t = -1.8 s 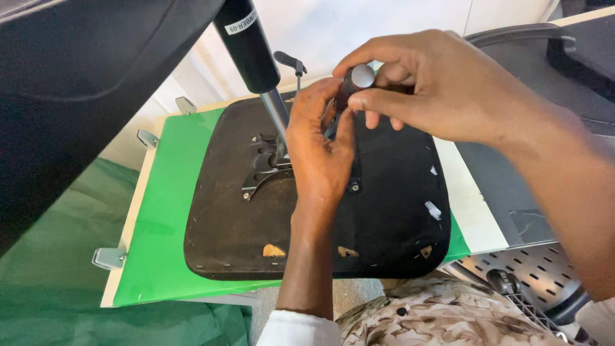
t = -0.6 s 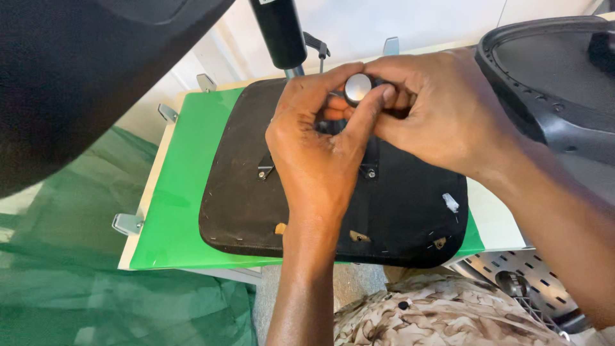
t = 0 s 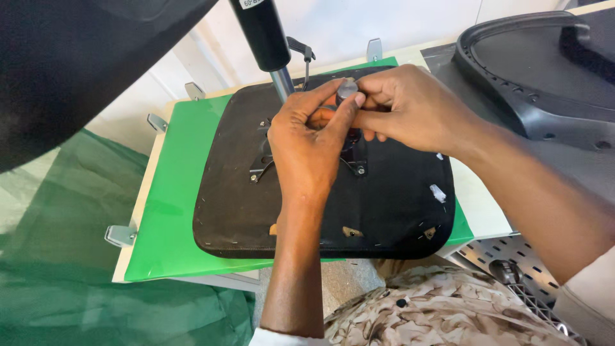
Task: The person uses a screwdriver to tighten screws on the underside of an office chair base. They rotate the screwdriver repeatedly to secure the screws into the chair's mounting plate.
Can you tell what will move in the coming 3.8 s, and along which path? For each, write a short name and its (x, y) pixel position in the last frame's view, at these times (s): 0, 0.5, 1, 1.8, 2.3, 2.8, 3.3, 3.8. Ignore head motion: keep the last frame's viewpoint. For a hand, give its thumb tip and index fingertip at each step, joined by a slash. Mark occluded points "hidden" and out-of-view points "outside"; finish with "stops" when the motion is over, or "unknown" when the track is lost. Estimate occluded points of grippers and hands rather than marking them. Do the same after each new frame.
red and black screwdriver with silver cap: (347, 94) (351, 104) (356, 101) (357, 101) (355, 104) (361, 99) (363, 99) (358, 111)
left hand: (358, 101)/(342, 80) (362, 109)/(348, 93) (368, 103)/(353, 86) (367, 104)/(353, 90) (356, 108)/(347, 98) (368, 123)/(353, 112) (373, 121)/(361, 104) (369, 131)/(349, 107)
right hand: (352, 115)/(362, 122) (353, 122)/(357, 127) (359, 122)/(360, 124) (360, 122)/(354, 117) (359, 122)/(347, 94) (347, 115)/(355, 91) (361, 100)/(360, 90) (355, 104)/(351, 96)

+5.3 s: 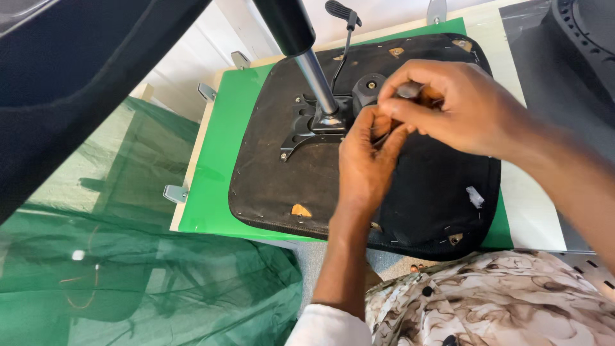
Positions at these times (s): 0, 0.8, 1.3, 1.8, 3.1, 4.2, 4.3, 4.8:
red and black screwdriver with silver cap: (406, 98) (373, 104) (375, 96) (377, 95) (377, 107) (368, 103) (370, 104) (390, 98)
left hand: (408, 125)/(399, 112) (384, 123)/(373, 123) (388, 122)/(381, 107) (342, 110)/(355, 92) (371, 103)/(365, 93) (368, 104)/(363, 84) (371, 100)/(359, 85) (388, 96)/(378, 82)
right hand: (390, 112)/(388, 102) (376, 103)/(360, 87) (365, 106)/(354, 93) (361, 115)/(377, 102) (368, 135)/(366, 117) (379, 126)/(370, 110) (372, 132)/(369, 116) (375, 130)/(392, 113)

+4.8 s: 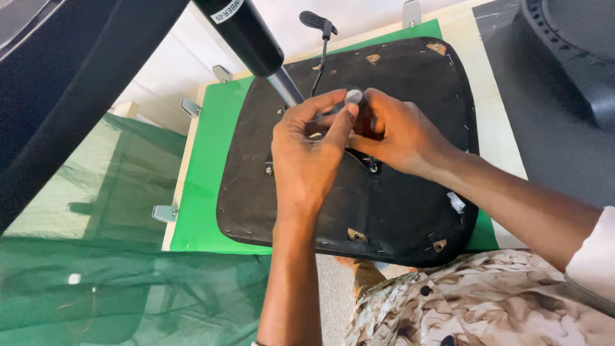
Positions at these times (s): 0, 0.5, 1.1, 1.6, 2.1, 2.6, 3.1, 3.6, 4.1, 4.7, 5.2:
red and black screwdriver with silver cap: (357, 109) (346, 125) (356, 120) (359, 126) (351, 120) (351, 121) (355, 125) (349, 123) (350, 122) (352, 126) (348, 127)
left hand: (352, 108)/(343, 95) (338, 110)/(337, 96) (358, 114)/(346, 107) (352, 120)/(347, 110) (352, 121)/(341, 106) (354, 121)/(347, 102) (354, 119)/(346, 108) (342, 119)/(336, 115) (346, 120)/(333, 118) (347, 120)/(333, 108) (344, 117)/(335, 113)
right hand: (348, 139)/(364, 121) (347, 155)/(347, 148) (346, 150)/(354, 136) (344, 151)/(352, 124) (347, 148)/(359, 128) (350, 147)/(355, 127) (354, 151)/(353, 129) (348, 153)/(349, 126) (355, 151)/(353, 133) (347, 155)/(348, 135) (344, 152)/(341, 137)

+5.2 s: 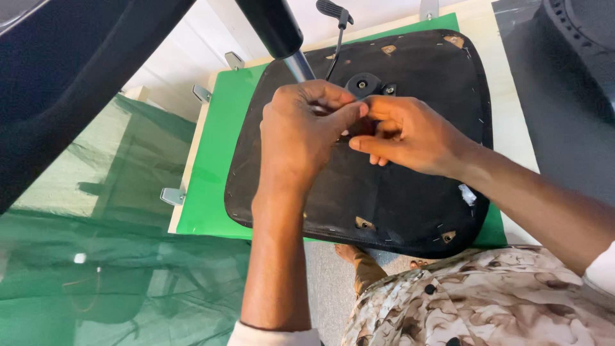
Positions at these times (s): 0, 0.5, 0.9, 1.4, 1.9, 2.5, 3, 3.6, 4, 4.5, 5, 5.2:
red and black screwdriver with silver cap: (360, 119) (368, 117) (366, 118) (365, 117) (364, 118) (359, 114) (362, 114) (365, 105) (355, 105) (366, 105) (375, 102) (373, 105)
left hand: (357, 109)/(347, 105) (361, 107)/(358, 94) (357, 112)/(354, 104) (360, 114)/(358, 98) (356, 108)/(352, 96) (367, 110)/(370, 88) (371, 110)/(379, 89) (373, 98)/(370, 89) (367, 97)/(344, 99) (364, 112)/(374, 80) (374, 93)/(387, 71) (374, 101)/(364, 90)
right hand: (354, 145)/(351, 130) (359, 144)/(358, 116) (359, 148)/(354, 127) (361, 145)/(353, 133) (361, 144)/(355, 134) (364, 136)/(344, 110) (365, 139)/(357, 138) (367, 132)/(360, 129) (356, 133)/(352, 129) (376, 121)/(354, 112) (371, 123)/(362, 119) (364, 133)/(372, 124)

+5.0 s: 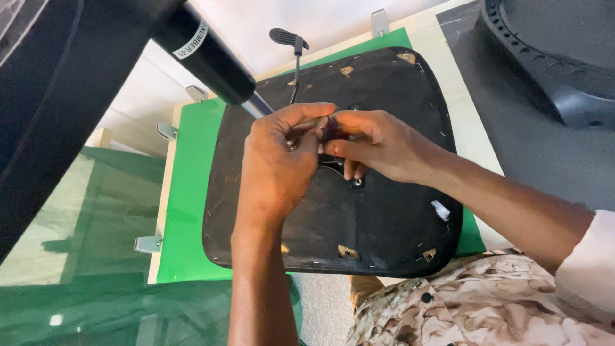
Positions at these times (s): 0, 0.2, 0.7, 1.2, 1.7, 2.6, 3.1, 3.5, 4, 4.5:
red and black screwdriver with silver cap: (327, 129) (328, 131) (319, 131) (322, 125) (317, 130) (323, 131) (317, 129) (311, 131) (323, 128) (321, 136)
left hand: (322, 123)/(331, 102) (326, 128)/(316, 118) (320, 134)/(311, 123) (322, 129)/(311, 110) (325, 126)/(308, 112) (334, 132)/(318, 107) (321, 134)/(310, 123) (310, 127)/(299, 125) (321, 129)/(312, 114) (326, 130)/(329, 99)
right hand: (327, 148)/(321, 144) (324, 158)/(332, 146) (323, 155)/(322, 144) (327, 155)/(329, 150) (321, 156)/(323, 156) (326, 158)/(320, 151) (324, 157)/(323, 154) (324, 160)/(320, 151) stops

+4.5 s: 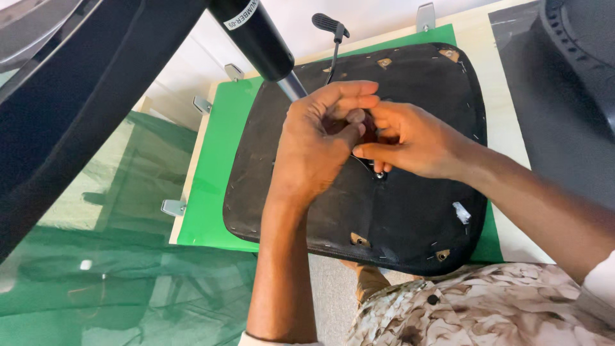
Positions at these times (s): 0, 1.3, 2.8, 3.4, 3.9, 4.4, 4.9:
red and black screwdriver with silver cap: (360, 123) (347, 133) (362, 119) (358, 121) (352, 123) (360, 119) (375, 115)
left hand: (370, 116)/(377, 84) (343, 119)/(336, 105) (363, 116)/(370, 100) (356, 115)/(346, 113) (348, 117)/(337, 110) (361, 114)/(347, 108) (376, 119)/(368, 104)
right hand: (359, 153)/(356, 138) (347, 157)/(343, 146) (365, 147)/(357, 141) (360, 149)/(358, 133) (357, 148)/(350, 137) (359, 145)/(359, 138) (362, 142)/(363, 124)

